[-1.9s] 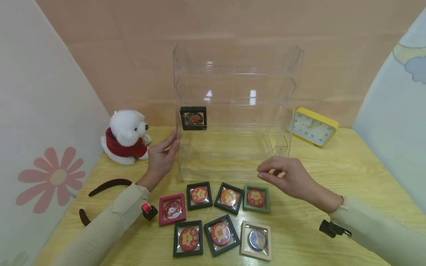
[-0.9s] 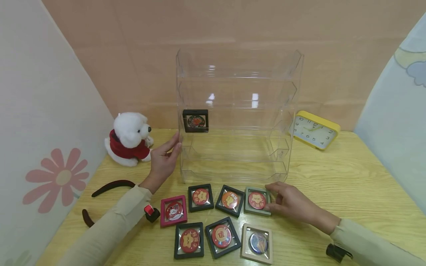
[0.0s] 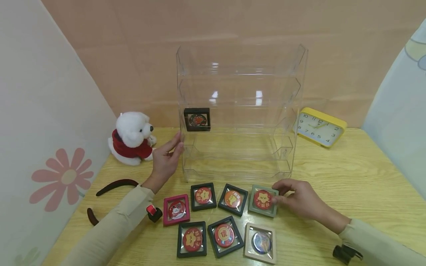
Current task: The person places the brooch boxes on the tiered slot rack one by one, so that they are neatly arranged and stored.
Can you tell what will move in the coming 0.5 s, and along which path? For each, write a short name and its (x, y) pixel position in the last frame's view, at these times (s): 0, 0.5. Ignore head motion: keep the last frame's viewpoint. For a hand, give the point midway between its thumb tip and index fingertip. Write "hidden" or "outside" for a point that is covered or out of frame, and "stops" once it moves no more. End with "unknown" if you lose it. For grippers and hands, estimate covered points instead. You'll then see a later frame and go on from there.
right hand: (276, 198) (283, 190)

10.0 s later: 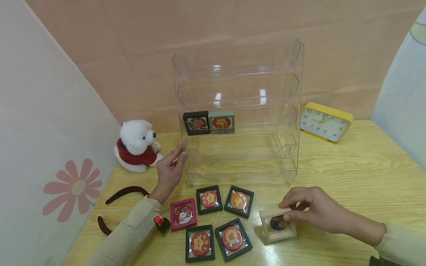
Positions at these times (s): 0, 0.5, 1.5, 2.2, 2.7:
beige brooch box with blue badge: (278, 224) (280, 201) (275, 156) (268, 128) (261, 112)
right hand: (288, 218) (293, 197) (291, 151) (284, 121) (275, 105)

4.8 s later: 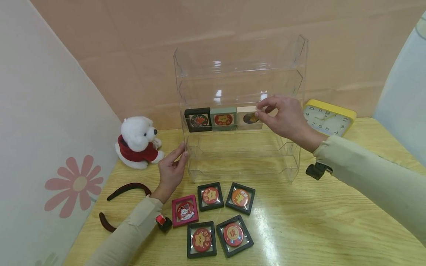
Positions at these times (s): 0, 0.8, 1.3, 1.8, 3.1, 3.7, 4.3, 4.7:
right hand: (261, 110) (260, 131) (253, 173) (252, 192) (250, 200) (251, 200) (253, 193) (255, 192)

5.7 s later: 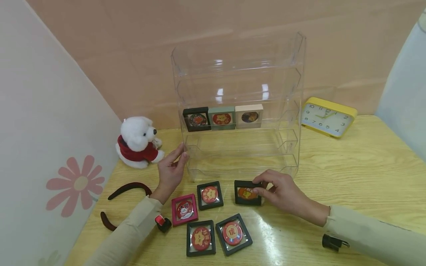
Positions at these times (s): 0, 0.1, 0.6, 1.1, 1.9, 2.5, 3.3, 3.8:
black brooch box with orange badge: (248, 193) (249, 192) (254, 183) (258, 180) (272, 149) (277, 127) (282, 105) (282, 98)
right hand: (258, 191) (258, 191) (265, 182) (270, 178) (289, 146) (295, 120) (301, 95) (300, 89)

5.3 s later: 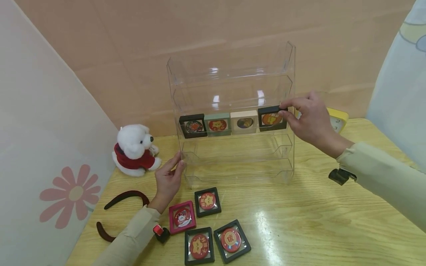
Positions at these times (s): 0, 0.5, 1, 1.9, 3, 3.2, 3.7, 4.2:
right hand: (285, 110) (284, 113) (284, 113) (247, 181) (237, 234) (238, 236) stops

